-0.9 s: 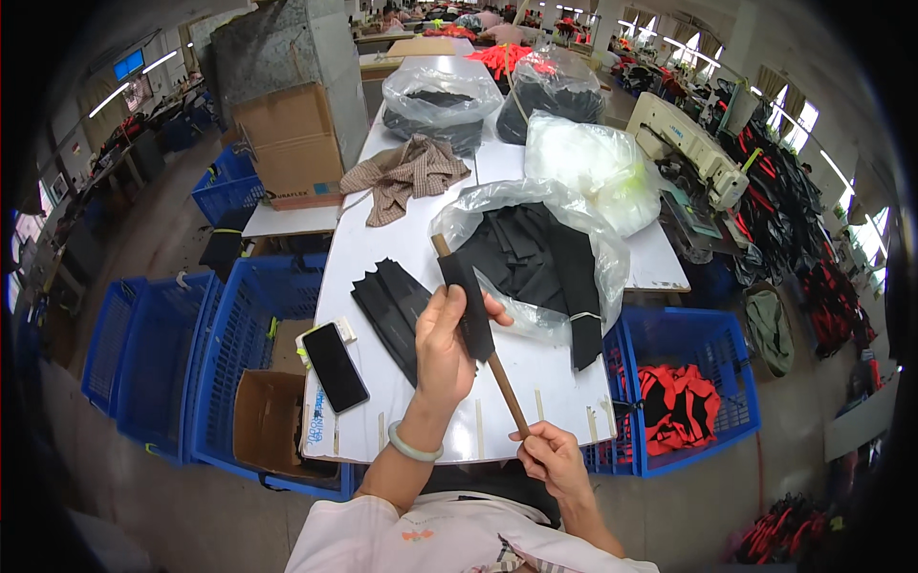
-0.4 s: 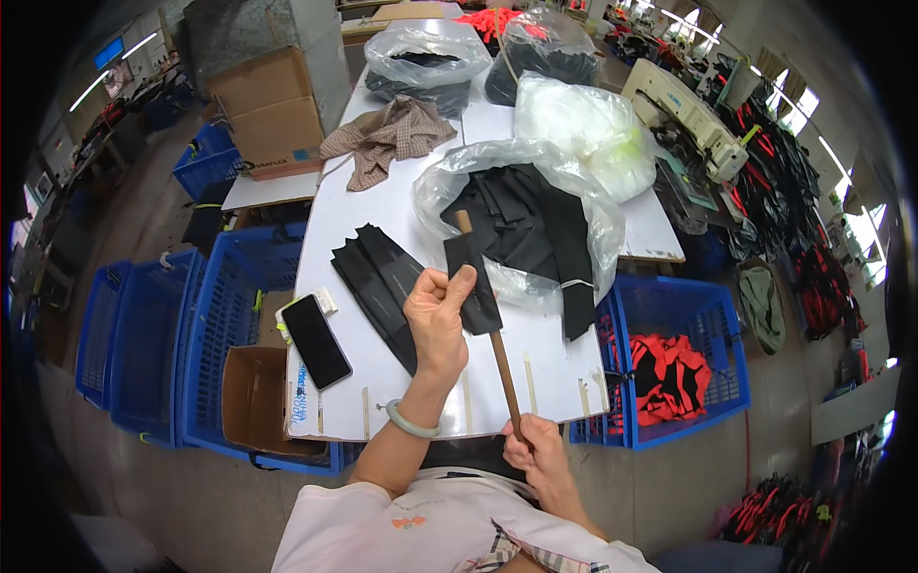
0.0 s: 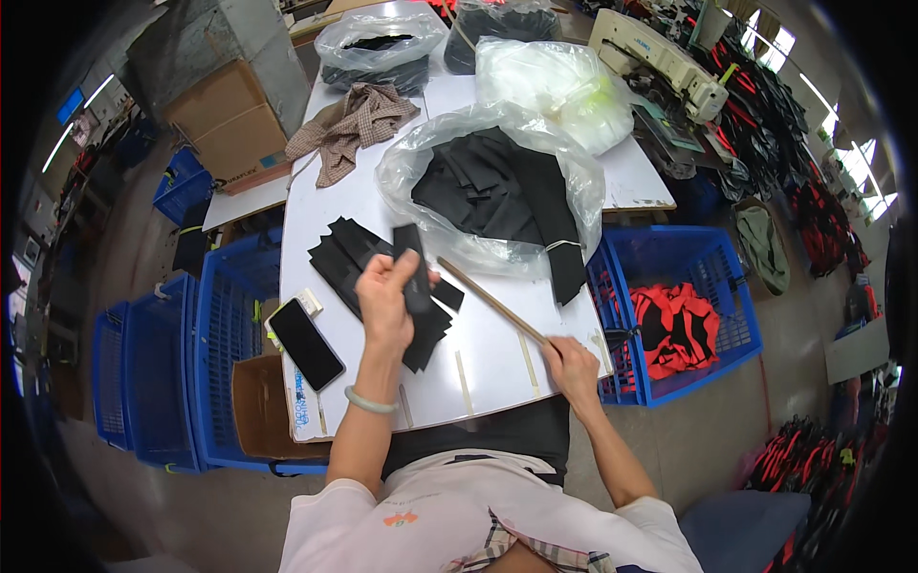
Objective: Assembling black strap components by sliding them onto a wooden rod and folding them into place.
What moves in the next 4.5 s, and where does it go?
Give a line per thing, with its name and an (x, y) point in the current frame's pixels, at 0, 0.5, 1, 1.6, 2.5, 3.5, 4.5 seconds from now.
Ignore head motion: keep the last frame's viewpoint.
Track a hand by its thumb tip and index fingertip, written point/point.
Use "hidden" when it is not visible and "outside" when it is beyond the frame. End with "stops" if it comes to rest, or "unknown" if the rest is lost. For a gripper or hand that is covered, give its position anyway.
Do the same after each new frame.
wooden rod: (502, 308) (489, 288) stops
short black fabric sleeve: (412, 268) (470, 326) (488, 307) (481, 298) (515, 232) (486, 340) (489, 336)
long black strap: hidden hidden hidden hidden (564, 171) (531, 350) (545, 349)
left hand: (409, 253)/(400, 266) (477, 322)/(473, 325) (470, 303)/(474, 309) (492, 283)/(505, 285) (517, 214)/(527, 208) (512, 337)/(505, 346) (502, 315)/(508, 331)
right hand: (550, 349)/(552, 341) (492, 311)/(496, 316) (515, 303)/(520, 321) (534, 203)/(539, 190) (566, 181)/(574, 172) (525, 365)/(534, 344) (537, 353)/(547, 350)

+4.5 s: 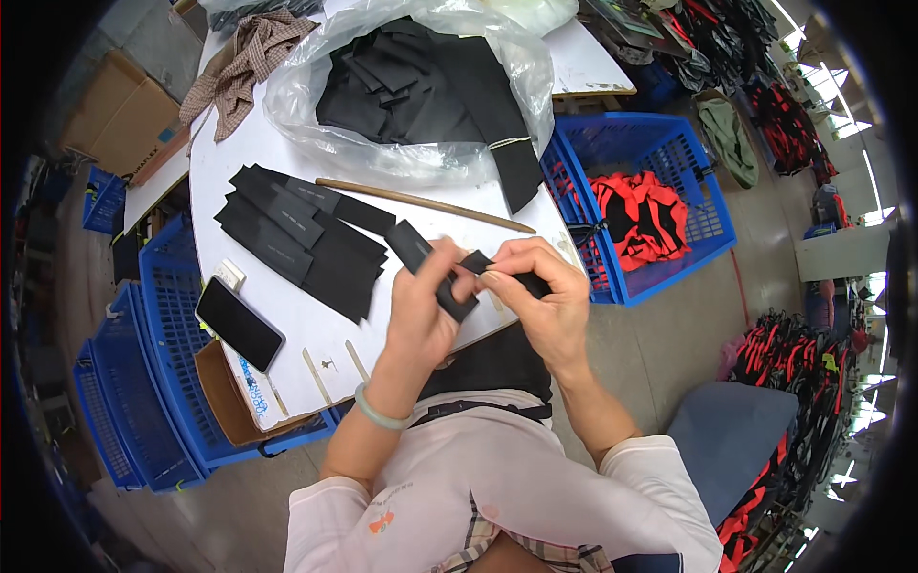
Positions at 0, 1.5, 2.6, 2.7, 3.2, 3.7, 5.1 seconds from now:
short black fabric sleeve: (430, 269) (365, 243) (413, 238) (415, 235) (507, 321) (494, 301) (509, 301)
long black strap: (505, 276) (441, 296) (465, 303) (464, 295) hidden hidden (488, 268)
left hand: (442, 239)/(453, 257) (370, 216)/(372, 212) (449, 226)/(451, 255) (468, 237)/(457, 264) (553, 354)/(530, 343) (535, 306)/(507, 299) (546, 282)/(513, 286)
right hand: (495, 282)/(507, 278) (438, 319)/(432, 284) (479, 344)/(491, 287) (506, 323)/(524, 271) (535, 289)/(542, 286) (519, 296)/(534, 288) (550, 324)/(564, 317)

